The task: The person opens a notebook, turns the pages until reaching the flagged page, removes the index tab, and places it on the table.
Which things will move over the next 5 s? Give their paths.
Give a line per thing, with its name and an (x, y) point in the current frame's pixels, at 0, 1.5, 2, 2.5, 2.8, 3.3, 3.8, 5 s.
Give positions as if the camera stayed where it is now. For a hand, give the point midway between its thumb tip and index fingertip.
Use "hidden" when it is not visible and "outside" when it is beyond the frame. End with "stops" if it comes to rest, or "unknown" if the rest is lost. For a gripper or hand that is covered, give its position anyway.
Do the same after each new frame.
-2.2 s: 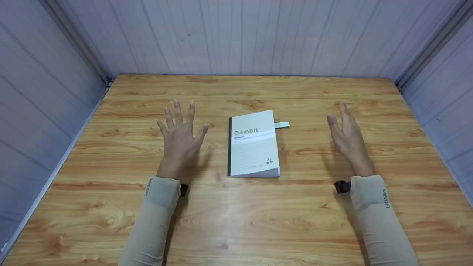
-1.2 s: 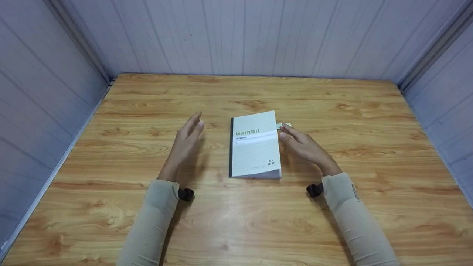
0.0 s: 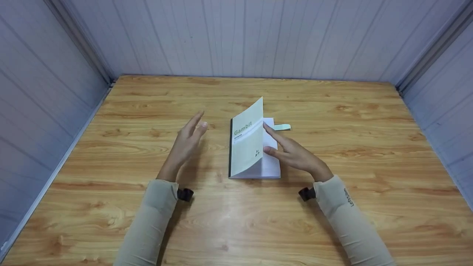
white Gambit notebook: (253, 145) (249, 145) (245, 145) (239, 144) stops
left hand: (202, 115) (223, 120) (215, 122) (208, 131) (202, 136) (199, 147) (202, 152) unknown
right hand: (262, 134) (233, 150) (241, 145) (251, 144) (255, 151) (259, 157) (265, 156) (267, 157)

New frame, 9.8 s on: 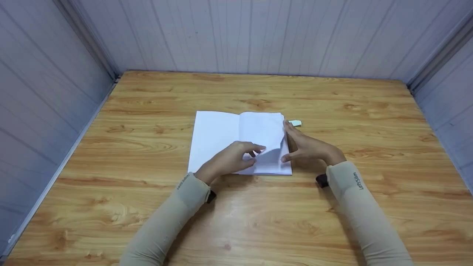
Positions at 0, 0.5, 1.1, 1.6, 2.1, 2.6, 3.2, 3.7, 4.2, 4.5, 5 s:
left hand: (258, 153) (248, 136) (227, 128) (222, 127) (216, 132) (211, 137) (210, 147) (205, 153) unknown
right hand: (280, 138) (280, 137) (277, 144) (276, 145) (273, 147) (274, 150) stops

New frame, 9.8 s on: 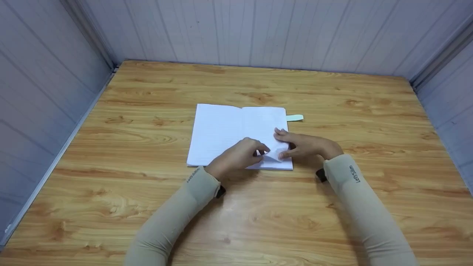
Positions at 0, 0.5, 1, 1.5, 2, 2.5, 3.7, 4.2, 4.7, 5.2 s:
left hand: (265, 154) (263, 142) (252, 129) (236, 120) (224, 117) (219, 119) (216, 133) (209, 145) stops
right hand: (275, 144) (279, 134) (283, 125) (279, 131) (276, 139) (276, 144) (273, 143) (274, 147) unknown

